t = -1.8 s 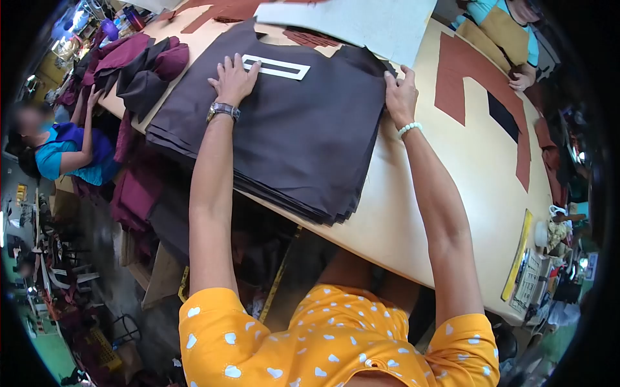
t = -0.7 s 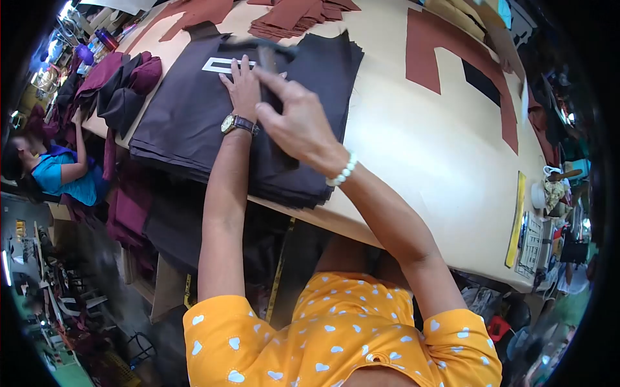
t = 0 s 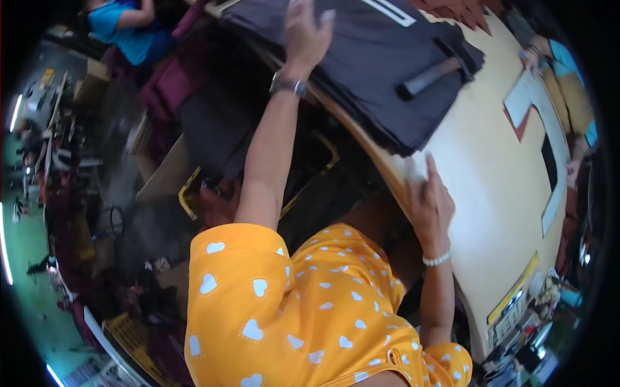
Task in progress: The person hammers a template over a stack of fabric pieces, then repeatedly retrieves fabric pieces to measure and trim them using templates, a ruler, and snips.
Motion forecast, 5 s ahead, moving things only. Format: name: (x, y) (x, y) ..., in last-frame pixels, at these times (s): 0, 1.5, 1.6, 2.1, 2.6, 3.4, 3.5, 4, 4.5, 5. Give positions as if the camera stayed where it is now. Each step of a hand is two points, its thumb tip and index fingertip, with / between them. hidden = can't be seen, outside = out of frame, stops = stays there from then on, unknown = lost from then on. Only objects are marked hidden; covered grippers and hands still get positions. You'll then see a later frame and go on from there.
dark brown fabric piece: (215, 121) (220, 117) (218, 115) (212, 123) (365, 182) (546, 139) (575, 153) (516, 211) (500, 212) (481, 186)
left hand: (334, 11)/outside (229, 129)/(228, 123) (225, 129)/(223, 124) (183, 106)/(183, 104) (440, 121)/(450, 115) unknown
right hand: (410, 181)/(431, 154) (446, 204)/(454, 194) (446, 204)/(453, 194) (445, 207)/(454, 196) (453, 144)/(488, 103) (585, 188)/(589, 176) unknown

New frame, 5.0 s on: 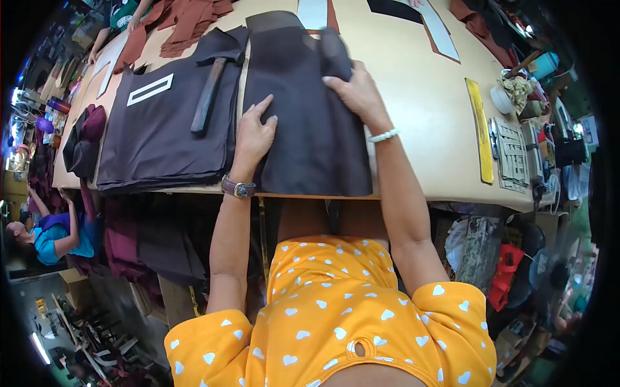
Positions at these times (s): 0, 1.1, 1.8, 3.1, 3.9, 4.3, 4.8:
dark brown fabric piece: (305, 116) (356, 118) (350, 122) (346, 124) (351, 117) (353, 122) (353, 126)
left hand: (274, 119)/(270, 97) (314, 123)/(314, 100) (303, 144)/(308, 112) (292, 147)/(299, 117) (417, 187)/(411, 143) unknown
right hand: (326, 78)/(350, 62) (399, 116)/(428, 92) (390, 119)/(424, 93) (384, 121)/(420, 94) (427, 161)/(431, 134) (423, 137)/(422, 111) (403, 77)/(410, 57)

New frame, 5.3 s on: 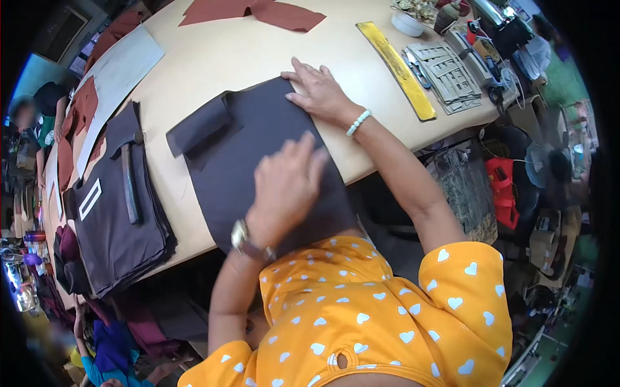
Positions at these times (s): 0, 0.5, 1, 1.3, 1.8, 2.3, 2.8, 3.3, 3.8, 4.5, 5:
dark brown fabric piece: (260, 160) (278, 164) (275, 171) (264, 179) (263, 171) (264, 175) (263, 174) (269, 172) (230, 174) (228, 179) (244, 167)
black thread snips: (417, 71) (412, 57) (393, 44) (320, 101) (303, 114) (304, 114) (304, 115) (386, 61) (402, 77) stops
left hand: (321, 160)/(308, 146) (282, 91)/(270, 80) (285, 89)/(278, 82) (283, 108)/(288, 110) (285, 113)/(292, 113) (287, 115)/(294, 114) (287, 116)/(294, 115) (285, 118)/(294, 116) (279, 117)/(275, 103) (206, 204)/(203, 205) (213, 211)/(205, 191)
right hand: (289, 96)/(295, 60) (412, 52)/(412, 50) (391, 50)/(392, 50) (316, 96)/(308, 97) (307, 112)/(303, 96) (306, 112)/(303, 95) (306, 112)/(303, 94) (381, 60)/(396, 50) (303, 131)/(309, 101) (238, 187)/(223, 163) (225, 193)/(222, 175)

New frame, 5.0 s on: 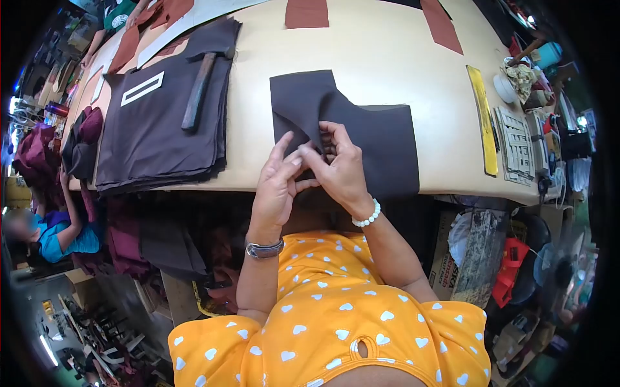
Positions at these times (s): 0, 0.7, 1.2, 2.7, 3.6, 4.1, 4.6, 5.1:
dark brown fabric piece: (349, 131) (357, 161) (365, 167) (357, 150) (353, 163) stops
yellow ruler: (483, 120) (483, 120) (483, 120) (496, 94) (369, 139) (373, 123) (371, 121) (368, 121)
right hand: (314, 144)/(318, 127) (459, 136)/(469, 120) (475, 136)/(489, 109) (517, 132)/(525, 128) (445, 148)/(455, 135) (450, 142)/(455, 130) stops

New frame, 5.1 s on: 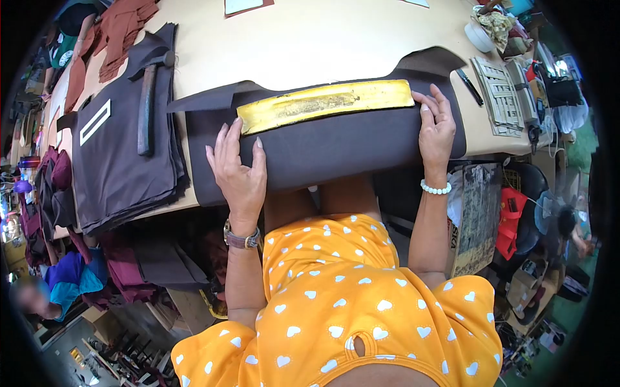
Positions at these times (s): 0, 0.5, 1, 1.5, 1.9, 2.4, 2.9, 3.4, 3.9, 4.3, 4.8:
yellow ruler: (325, 103) (326, 102) (327, 103) (325, 101) (333, 100) (335, 100) (336, 101) (335, 100) (336, 100) (338, 101) (335, 98)
white slotted rectangular template: hidden hidden hidden hidden hidden hidden hidden hidden hidden (518, 61) (519, 39)
left hand: (256, 143)/(240, 120) (256, 143)/(240, 120) (255, 143)/(243, 120) (258, 146)/(255, 127) (280, 138)/(275, 114) (278, 138)/(275, 115) (278, 134)/(277, 112) (280, 137)/(274, 114) (280, 136)/(275, 113) (279, 133)/(276, 111) (275, 129)/(274, 116)
right hand: (426, 104)/(430, 88) (421, 104)/(431, 88) (420, 105)/(427, 89) (407, 105)/(408, 101) (425, 95)/(428, 95) (520, 109)/(522, 111) (522, 115)/(522, 116) (498, 69)/(504, 66) (506, 70)/(503, 64) (514, 63)/(520, 58) unknown

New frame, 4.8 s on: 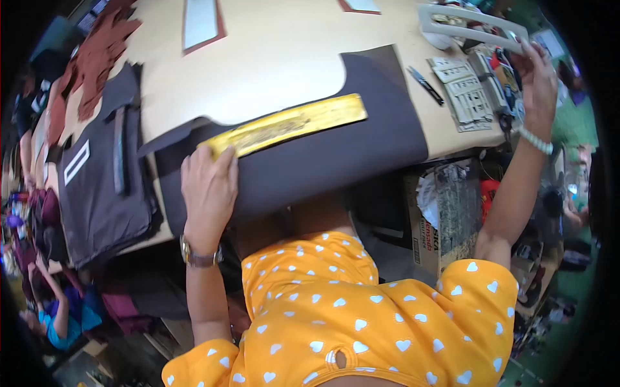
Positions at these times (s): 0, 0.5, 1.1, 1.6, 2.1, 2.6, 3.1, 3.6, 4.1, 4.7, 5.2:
dark brown fabric piece: (295, 155) (295, 155) (295, 155) (295, 155) (295, 155) (295, 155) (295, 155) (295, 155) (295, 155) (295, 155) (237, 162)
yellow ruler: (286, 124) (277, 129) (281, 128) (282, 128) (284, 128) (281, 126) (281, 126) (281, 126) (290, 118) (411, 77) (404, 85)
white slotted rectangular template: (473, 27) (290, 157) (287, 156) (287, 157) (287, 157) (289, 154) (286, 156) (287, 157) (287, 157) (287, 157) (207, 183)
left hand: (231, 162)/(229, 150) (215, 164)/(209, 132) (231, 174)/(212, 134) (233, 175)/(216, 136) (231, 174)/(216, 134) (235, 197)/(247, 175) (226, 198)/(247, 175) (229, 209)/(237, 184) (195, 179)/(179, 159) (195, 178)/(175, 160) (111, 221)/(92, 208)
right hand: (525, 43)/(523, 38) (333, 145)/(335, 124) (336, 138)/(341, 117) (337, 137)/(349, 117) (338, 135)/(344, 120) (240, 202)/(250, 163) (274, 192)/(310, 132) (311, 174)/(351, 127) (305, 131)/(303, 116) (411, 90)/(421, 89) (352, 81)/(360, 71)

